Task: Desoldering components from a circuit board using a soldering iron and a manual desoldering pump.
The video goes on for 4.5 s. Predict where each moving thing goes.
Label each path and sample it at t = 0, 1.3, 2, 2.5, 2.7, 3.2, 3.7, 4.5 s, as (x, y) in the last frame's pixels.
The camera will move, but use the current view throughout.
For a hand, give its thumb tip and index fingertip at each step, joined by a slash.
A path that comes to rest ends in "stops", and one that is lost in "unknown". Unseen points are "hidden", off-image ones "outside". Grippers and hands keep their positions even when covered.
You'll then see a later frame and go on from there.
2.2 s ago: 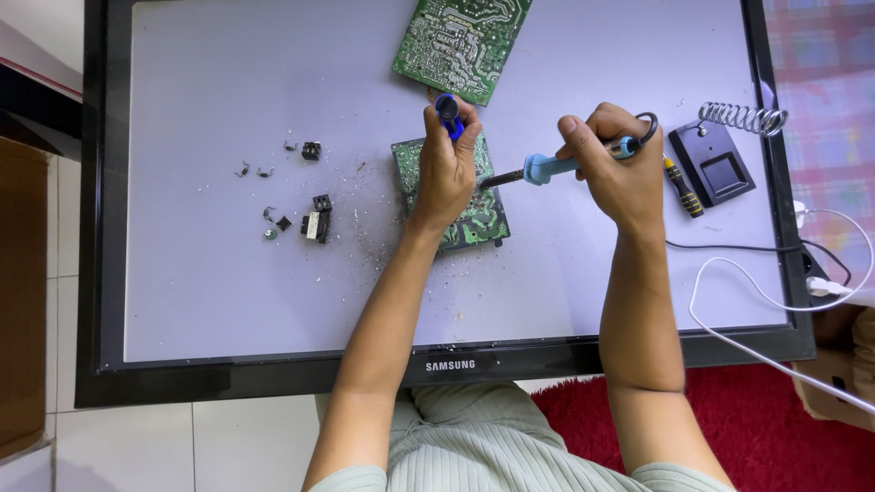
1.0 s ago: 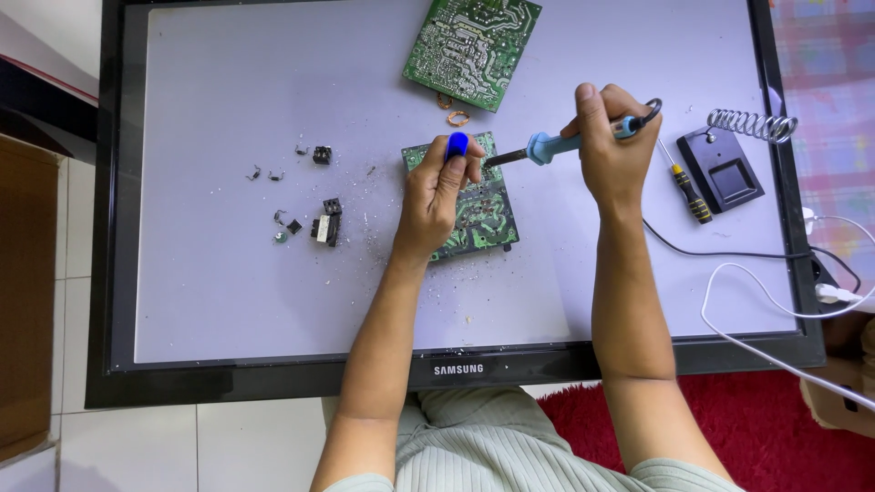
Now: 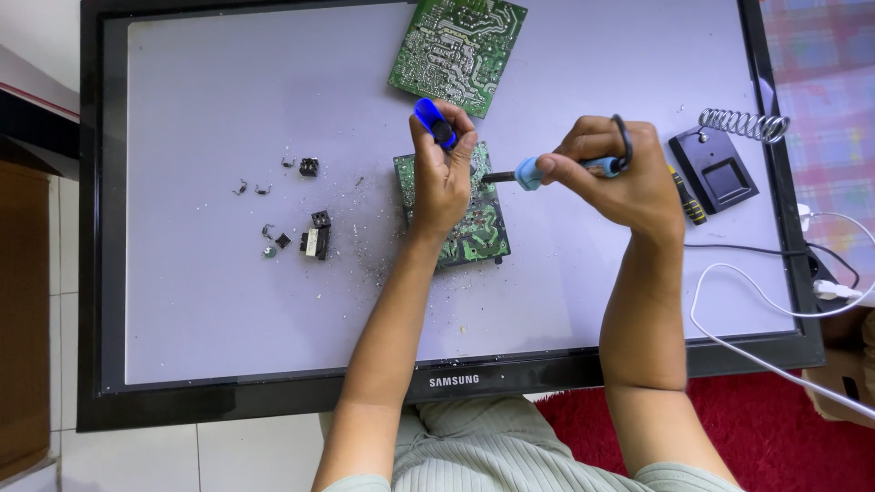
light blue soldering iron: (547, 171) (554, 150) (549, 151) (558, 145) (560, 146) (562, 143) (565, 151) (526, 136)
blue and grey desoldering pump: (443, 137) (417, 148) (423, 120) (417, 128) (417, 129) (424, 132) (449, 132) (373, 167)
left hand: (469, 128)/(461, 115) (402, 122)/(438, 157) (428, 118)/(453, 117) (439, 120)/(422, 103) (439, 119)/(422, 103) (445, 121)/(431, 108) (471, 129)/(469, 120) (337, 141)/(385, 163)
right hand: (533, 162)/(546, 180) (557, 102)/(558, 144) (557, 98)/(559, 141) (583, 86)/(582, 131) (590, 94)/(580, 134) (583, 87)/(584, 128) (576, 91)/(581, 135) (546, 98)/(567, 98)

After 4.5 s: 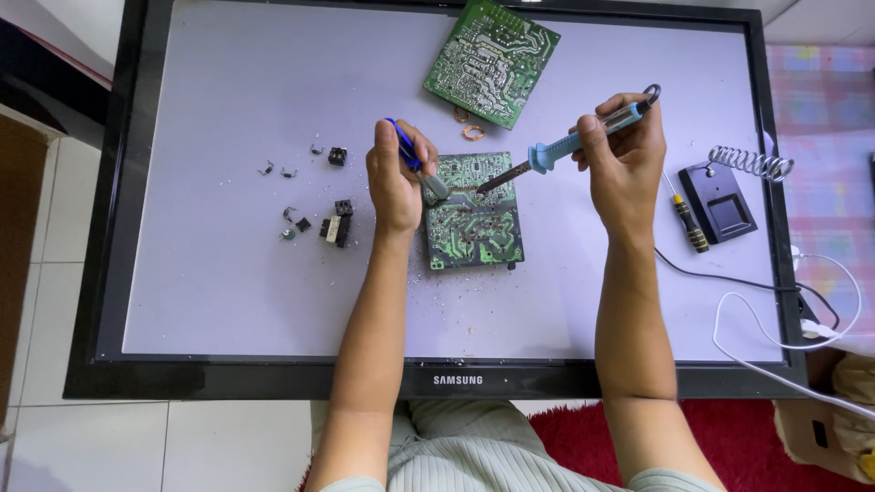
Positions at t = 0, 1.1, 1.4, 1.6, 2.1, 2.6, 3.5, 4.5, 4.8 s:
light blue soldering iron: (562, 146) (545, 147) (547, 146) (544, 150) (544, 150) (549, 161) (552, 142) (529, 160) (529, 165)
blue and grey desoldering pump: (413, 159) (425, 142) (419, 141) (422, 140) (429, 141) (441, 144) (434, 165) (436, 139) (416, 138)
left hand: (385, 129)/(423, 157) (453, 143)/(442, 125) (445, 138)/(429, 127) (445, 138)/(431, 127) (450, 138)/(436, 127) (463, 138)/(454, 129) (423, 144)/(452, 180) (444, 134)/(464, 134) (442, 133)/(427, 112)
right hand: (586, 113)/(604, 115) (567, 119)/(585, 119) (562, 119)/(585, 121) (557, 123)/(582, 126) (561, 129)/(579, 127) (559, 153)/(573, 144) (573, 119)/(583, 121) (538, 150)/(550, 149) (535, 167)/(546, 152)

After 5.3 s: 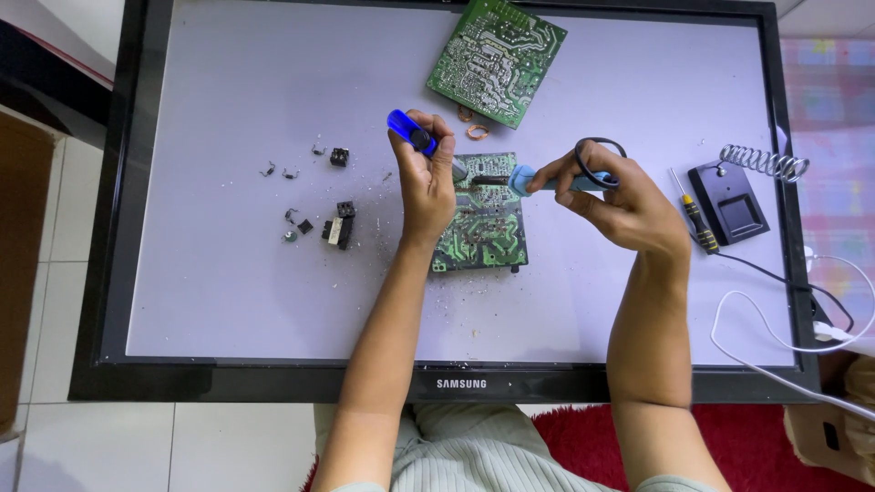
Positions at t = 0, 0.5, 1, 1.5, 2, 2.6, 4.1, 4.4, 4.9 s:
light blue soldering iron: (536, 180) (554, 170) (567, 143) (562, 141) (561, 144) (562, 144) (563, 156) (562, 160) (564, 153)
blue and grey desoldering pump: (425, 144) (454, 149) (437, 158) (449, 159) (458, 146) (431, 144) (439, 146) (453, 147) (427, 148)
left hand: (444, 134)/(430, 122) (474, 143)/(471, 136) (430, 146)/(461, 161) (449, 145)/(476, 170) (465, 141)/(487, 144) (461, 145)/(448, 128) (461, 142)/(449, 128) (474, 141)/(465, 133) (443, 141)/(454, 144)
right hand: (554, 196)/(557, 195) (567, 161)/(574, 151) (593, 116)/(600, 115) (587, 116)/(594, 114) (586, 118)/(595, 117) (593, 116)/(603, 118) (586, 135)/(609, 133) (580, 141)/(591, 136) (588, 133)/(592, 130)

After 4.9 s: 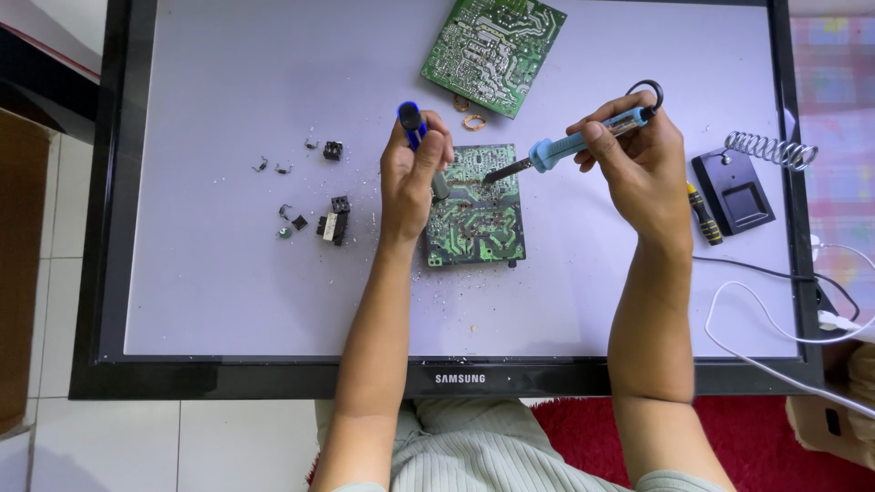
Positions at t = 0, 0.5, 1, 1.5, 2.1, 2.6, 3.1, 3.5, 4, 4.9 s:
light blue soldering iron: (562, 146) (561, 133) (553, 127) (551, 131) (555, 131) (556, 132) (556, 133) (554, 131) (566, 132) (576, 134)
blue and grey desoldering pump: (420, 144) (431, 149) (437, 141) (435, 140) (437, 141) (440, 142) (437, 141) (411, 109) (435, 109) (471, 121)
left hand: (436, 137)/(448, 138) (432, 137)/(461, 149) (449, 139)/(469, 136) (447, 139)/(467, 136) (451, 142)/(469, 140) (452, 143)/(470, 143) (450, 142)/(468, 142) (437, 103)/(425, 81) (458, 102)/(449, 81) (493, 120)/(492, 109)
right hand: (587, 125)/(591, 122) (595, 110)/(595, 113) (588, 106)/(588, 109) (580, 113)/(589, 117) (589, 114)/(597, 112) (593, 116)/(600, 114) (590, 118)/(597, 119) (592, 112)/(596, 114) (604, 110)/(612, 112) (612, 110)/(616, 114)

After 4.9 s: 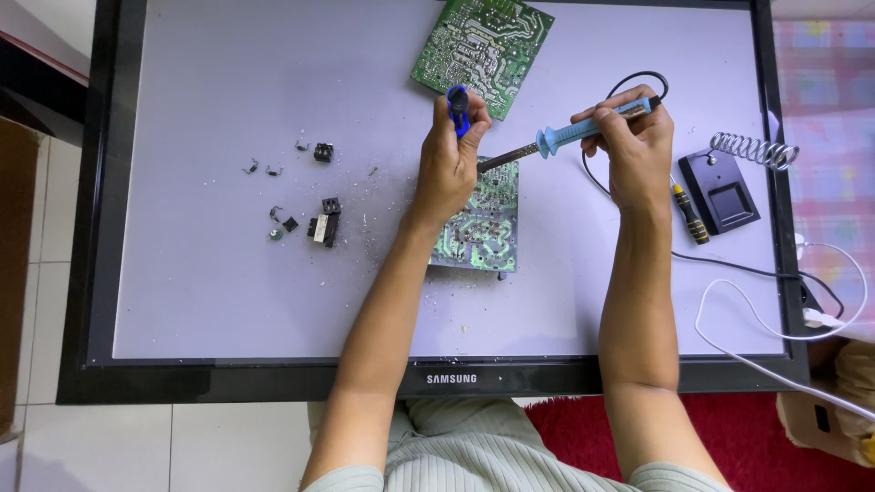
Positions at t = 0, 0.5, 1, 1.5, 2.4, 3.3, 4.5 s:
light blue soldering iron: (565, 134) (563, 134) (565, 134) (550, 137) (531, 136) (530, 139) (525, 141)
blue and grey desoldering pump: (461, 122) (415, 165) (428, 153) (424, 150) (393, 144) stops
left hand: (482, 120)/(481, 110) (389, 148)/(434, 174) (430, 146)/(457, 151) (429, 145)/(452, 146) (416, 143)/(403, 125) stops
right hand: (599, 111)/(603, 114) (600, 97)/(602, 109) (589, 103)/(598, 109) (578, 106)/(586, 111) (562, 110)/(568, 117) (562, 109)/(568, 117) (548, 114)/(561, 118)

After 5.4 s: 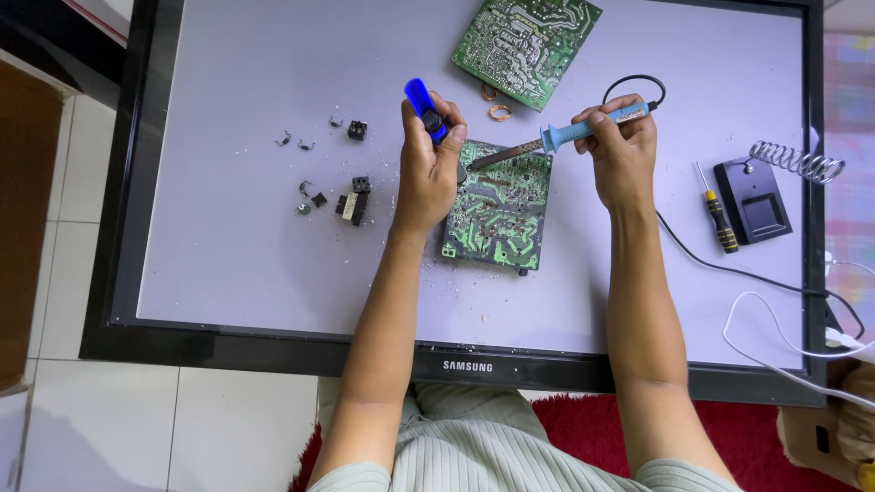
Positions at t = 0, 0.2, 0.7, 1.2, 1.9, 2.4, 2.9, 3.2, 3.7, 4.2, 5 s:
light blue soldering iron: (563, 135) (563, 138) (566, 140) (567, 138) (564, 140) (563, 143) (563, 143) (564, 146) (568, 151) (584, 152) (570, 142)
blue and grey desoldering pump: (435, 126) (436, 126) (437, 127) (436, 126) (436, 126) (436, 126) (413, 122) (419, 122) (434, 125) (461, 133) (429, 140)
left hand: (457, 125)/(448, 114) (458, 127)/(449, 114) (460, 128)/(452, 115) (459, 127)/(450, 116) (458, 127)/(451, 116) (459, 128)/(451, 116) (438, 118)/(422, 106) (445, 119)/(430, 102) (459, 122)/(448, 106) (480, 133)/(477, 124) (419, 120)/(447, 148)
right hand: (593, 115)/(606, 113) (593, 120)/(604, 118) (597, 124)/(609, 120) (599, 119)/(611, 117) (591, 120)/(606, 118) (588, 130)/(604, 121) (587, 132)/(603, 123) (588, 140)/(605, 128) (593, 147)/(610, 134) (610, 145)/(626, 130) (596, 118)/(612, 113)

